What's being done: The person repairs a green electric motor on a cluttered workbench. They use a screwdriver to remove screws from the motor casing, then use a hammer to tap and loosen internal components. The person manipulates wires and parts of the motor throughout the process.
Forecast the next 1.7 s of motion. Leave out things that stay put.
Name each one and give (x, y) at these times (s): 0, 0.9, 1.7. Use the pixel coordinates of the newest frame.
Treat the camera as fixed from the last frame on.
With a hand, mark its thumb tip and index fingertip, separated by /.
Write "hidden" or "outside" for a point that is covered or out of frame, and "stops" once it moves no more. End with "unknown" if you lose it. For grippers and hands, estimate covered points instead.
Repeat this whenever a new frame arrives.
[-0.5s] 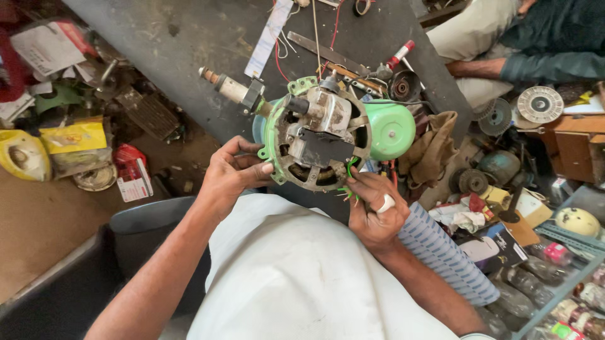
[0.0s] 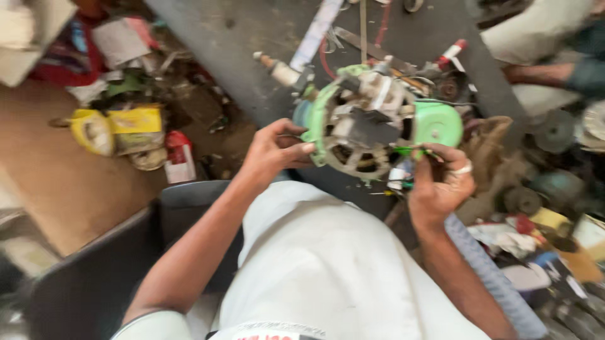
green electric motor with wires: (359, 125) (378, 118) (372, 126)
left hand: (307, 147)/(304, 135) (321, 155)/(318, 126) (326, 158)/(314, 133)
right hand: (415, 151)/(424, 147) (360, 171)/(410, 150) (386, 187)/(396, 167)

